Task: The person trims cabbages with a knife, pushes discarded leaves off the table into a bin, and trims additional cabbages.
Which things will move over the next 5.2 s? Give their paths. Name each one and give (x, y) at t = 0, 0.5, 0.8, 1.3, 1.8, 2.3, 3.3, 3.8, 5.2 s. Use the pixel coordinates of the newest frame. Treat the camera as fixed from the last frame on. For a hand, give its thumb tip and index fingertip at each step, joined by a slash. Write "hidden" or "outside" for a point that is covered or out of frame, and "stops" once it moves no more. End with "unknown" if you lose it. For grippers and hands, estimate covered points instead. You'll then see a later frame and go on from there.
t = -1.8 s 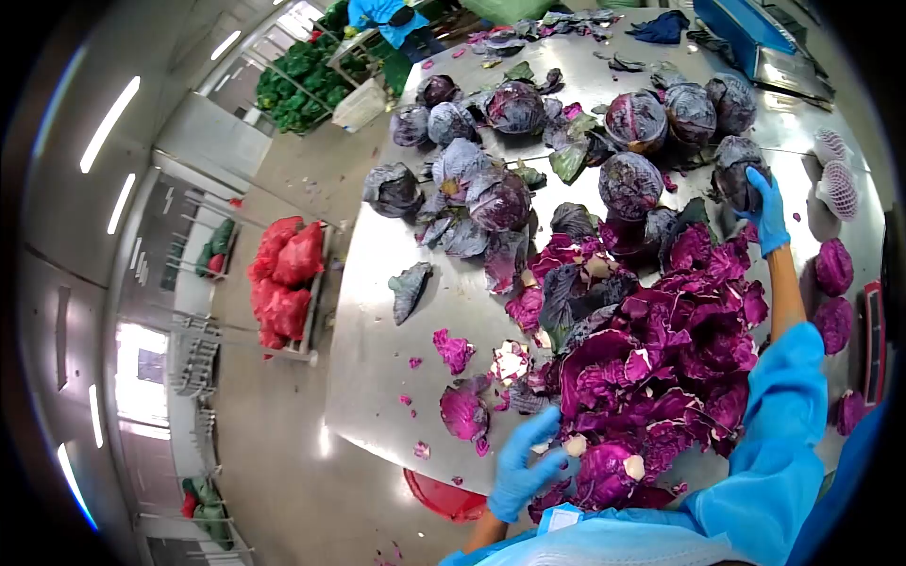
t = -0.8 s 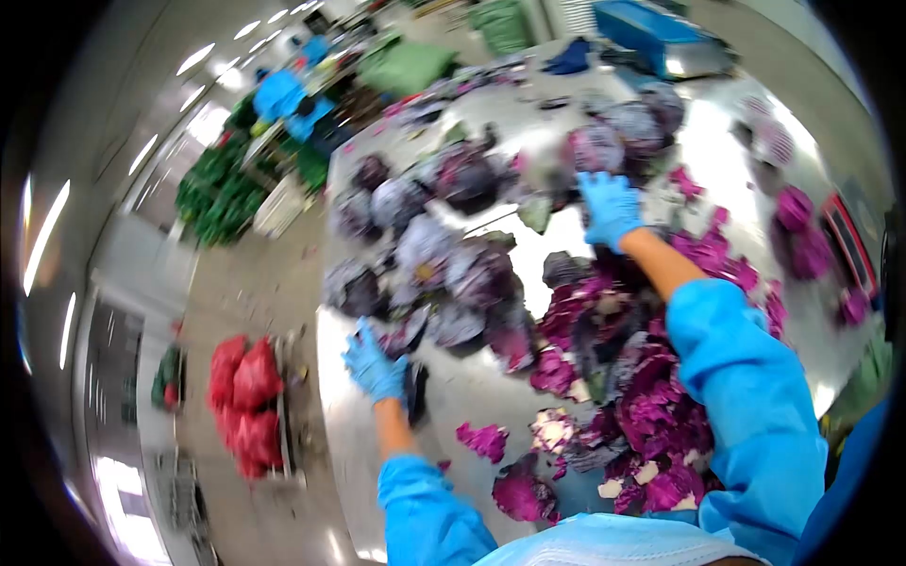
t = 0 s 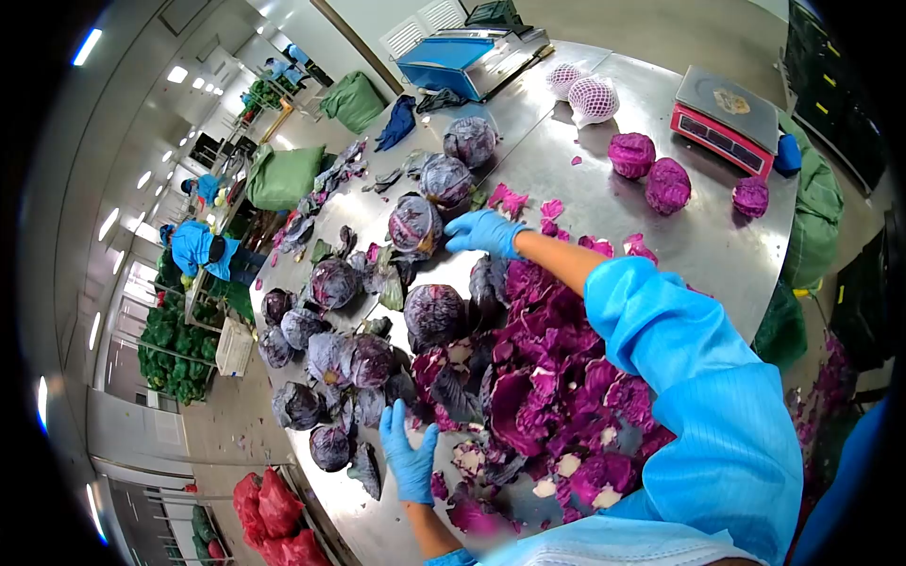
dark round cabbage: (435, 314) (435, 314) (435, 314) (435, 314) (435, 314) (482, 364) (364, 429) stops
purple cabbage with outer leaves: (415, 226) (415, 226) (415, 226) (439, 245) (429, 291) (395, 313) stops
dark bluish cabbage: (446, 184) (446, 184) (446, 184) (446, 184) (479, 275) (438, 304) stops
large purple-grey cabbage: (470, 143) (467, 143) (474, 152) (510, 166) (514, 190) (511, 228) hidden hidden hidden
peeled magenta cabbage: (606, 480) (606, 480) (606, 480) (606, 480) (606, 480) (606, 480) (606, 480) (598, 476) (571, 486)
wooden-handled knife: hidden hidden hidden hidden hidden (639, 305) (639, 305) (651, 343) (592, 484)
left hand: (436, 428)/(399, 403) (385, 358)/(350, 324) (407, 210)/(372, 203) (451, 190)/(424, 198) (468, 283)/(418, 256) (482, 359)/(424, 342) unknown
right hand: (447, 250)/(448, 229) (452, 133)/(470, 114) (452, 130)/(459, 122) (466, 123)/(454, 140) (453, 255)/(439, 241) (492, 200)/(484, 212) unknown

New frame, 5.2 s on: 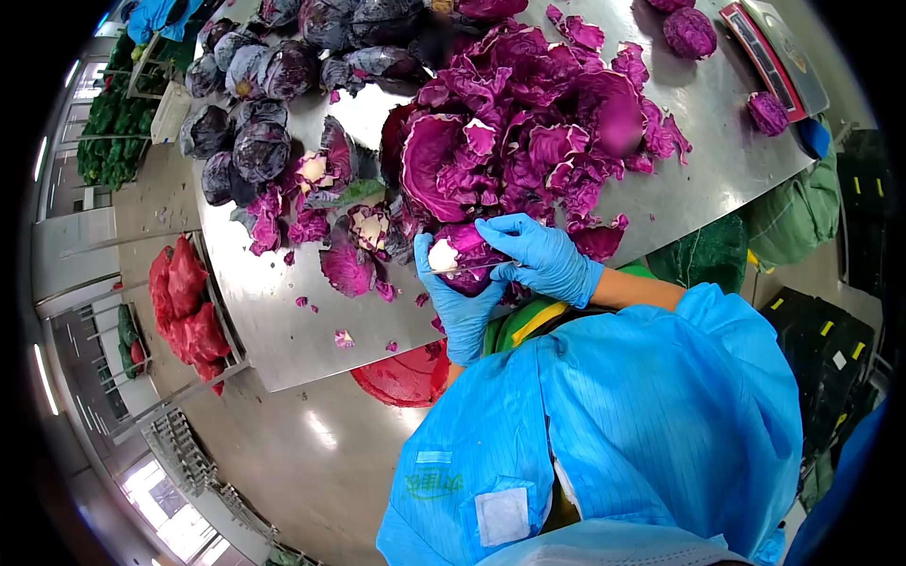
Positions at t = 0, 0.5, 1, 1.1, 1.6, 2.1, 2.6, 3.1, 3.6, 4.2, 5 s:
dark purple cabbage: (289, 71) (289, 71) (289, 71) (289, 71) (289, 71) (289, 71) (289, 71) (289, 71) (281, 74) (232, 140) (260, 113)
peeled magenta cabbage: (464, 258) (475, 265) (487, 268) (488, 267) (495, 256) (492, 255) (490, 267) (489, 273) (489, 266) (471, 271) (476, 280)
wooden-handled knife: (491, 260) (507, 192) (486, 225) (490, 226) (478, 215) (486, 221) (494, 226) (502, 225) (501, 225) (475, 216) (472, 231)
left hand: (509, 274)/(422, 240) (499, 289)/(438, 232) (506, 291)/(462, 231) (510, 286)/(462, 231) (521, 278)/(447, 225) (519, 276)/(462, 225) (504, 285)/(459, 237) (300, 100)/(257, 83) (302, 81)/(264, 56) (212, 141)/(209, 150) (209, 189)/(181, 177)
right hand: (495, 277)/(476, 229) (507, 239)/(504, 233) (505, 275)/(494, 242) (507, 269)/(497, 236) (499, 260)/(493, 230) (527, 218)/(532, 210) (500, 272)/(491, 237) (505, 272)/(502, 238) (502, 277)/(503, 238) (486, 280)/(465, 235) (474, 281)/(481, 238)

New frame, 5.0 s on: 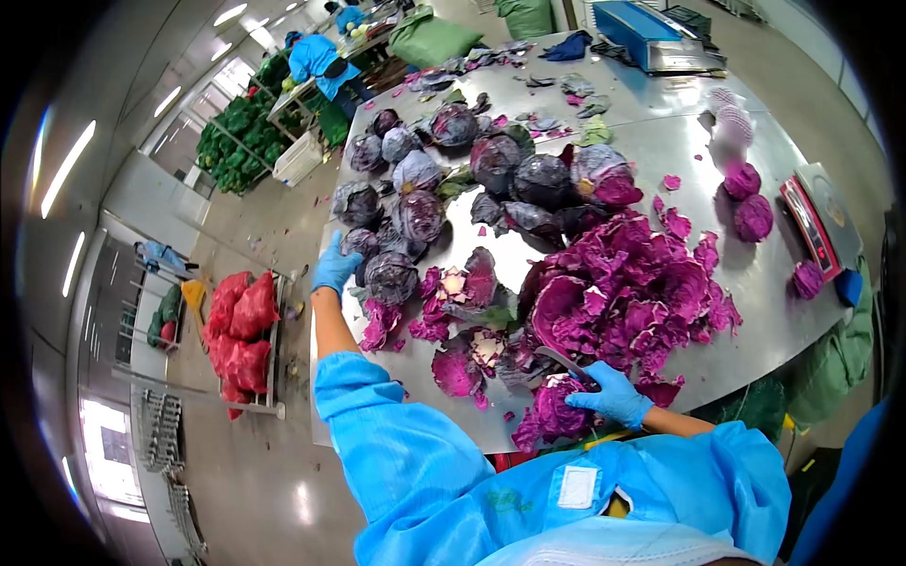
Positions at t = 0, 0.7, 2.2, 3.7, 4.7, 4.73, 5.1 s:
peeled magenta cabbage: (563, 406) (566, 401) (546, 390) (553, 391) (559, 396) (560, 396) (557, 410)
wooden-handled knife: (573, 368) hidden (546, 377) (559, 375) (578, 394) (578, 394) hidden
left hand: (360, 256)/(336, 230) (475, 284)/(462, 254) (570, 404)/(525, 371) (575, 402)/(532, 368) (582, 401)/(537, 377) (583, 401)/(538, 376) (581, 416)/(538, 385)
right hand: (567, 403)/(576, 375) (569, 398)/(573, 374) (552, 384)/(542, 361) (572, 380)/(569, 373) (603, 395)/(600, 386) (603, 394)/(601, 386) (596, 372)/(601, 357)

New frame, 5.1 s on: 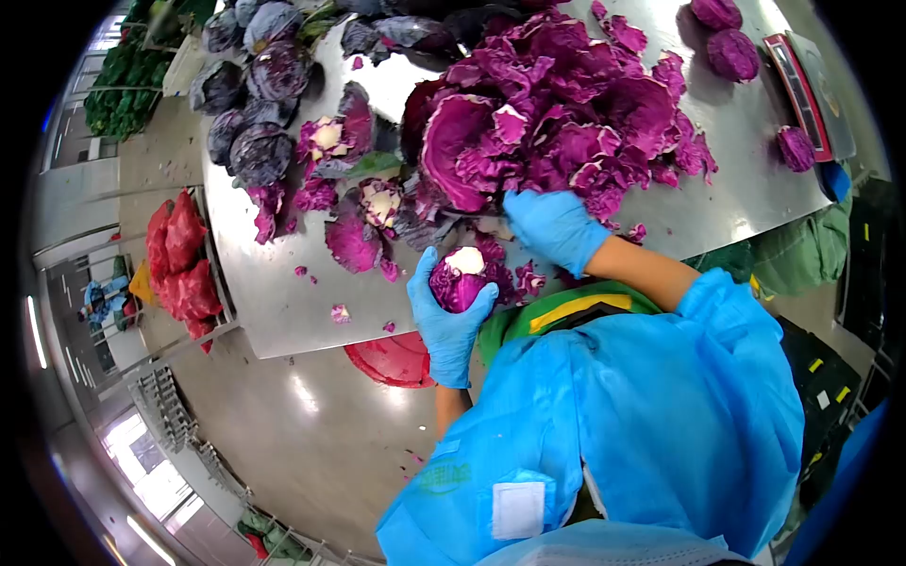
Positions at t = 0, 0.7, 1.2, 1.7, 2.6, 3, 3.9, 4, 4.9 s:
peeled magenta cabbage: (462, 280) (508, 219) (504, 245) (507, 239) (518, 233) (530, 222) (811, 185) (806, 180) (755, 200)
left hand: (493, 285)/(431, 252) (477, 250)/(446, 204) (430, 259)/(431, 234) (469, 267)/(459, 225) (466, 286)/(453, 219) (483, 259)/(473, 223) (733, 159)/(723, 152) (746, 156)/(734, 151) (709, 272)/(693, 249)
right hand: (508, 223)/(513, 204) (528, 284)/(521, 150) (523, 320)/(518, 163) (518, 308)/(521, 160) (527, 301)/(534, 161) (539, 302)/(568, 164) (842, 226)/(830, 159) (839, 215)/(819, 152) (787, 227)/(774, 156)

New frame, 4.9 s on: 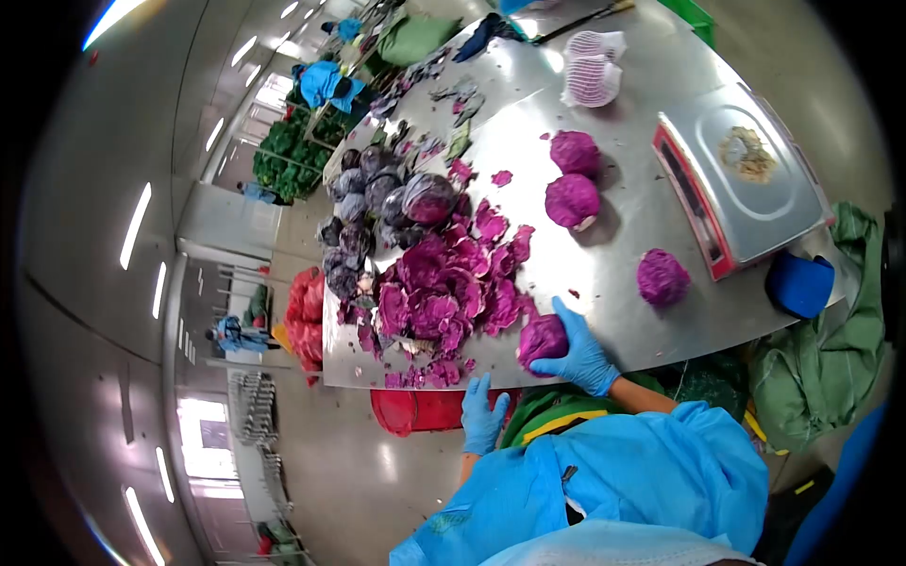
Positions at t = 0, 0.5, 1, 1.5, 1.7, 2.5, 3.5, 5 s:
peeled magenta cabbage: (544, 344) (582, 280) (571, 273) stops
pile of purple cabbage leaves: (446, 287) (446, 287) (446, 287) (446, 287) (446, 287) (415, 279) (410, 317) (376, 397)
left hand: (505, 397)/(485, 376) (489, 456)/(478, 445) (464, 476)/(459, 467) (407, 426)/(388, 420) (398, 388)/(375, 385) (375, 363)/(370, 354) (383, 298)/(389, 291) (347, 395)/(350, 388)
right hand: (534, 367)/(560, 300) (544, 311)/(575, 280) (416, 341)/(422, 336) (405, 330)/(406, 322) (462, 317)/(452, 300) (399, 330)/(410, 300) (400, 295)/(410, 277) (362, 420)/(365, 415)

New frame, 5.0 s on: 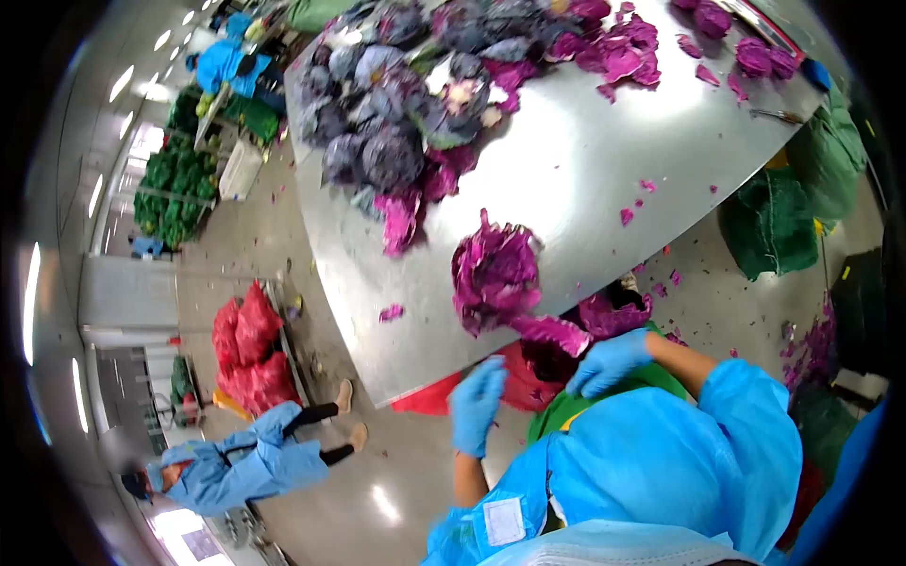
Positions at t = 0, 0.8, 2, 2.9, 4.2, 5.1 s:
bunch of loose cabbage leaves: (619, 54) (614, 67) (524, 362) hidden hidden hidden
dark outer cabbage leaves: hidden (487, 99) (487, 99) (523, 211) hidden hidden
grey and magenta leaf scraps: (394, 218) (394, 218) (394, 218) (464, 258) hidden hidden
left hand: (502, 378)/(493, 363) (482, 114)/(449, 82) (547, 384)/(538, 366) (466, 257)/(446, 234) (616, 185)/(590, 152) (627, 166)/(606, 147)
right hand: (592, 389)/(575, 385) (616, 39)/(627, 24) (582, 370)/(568, 346) (493, 231)/(470, 194) (706, 101)/(725, 82) (697, 90)/(715, 79)

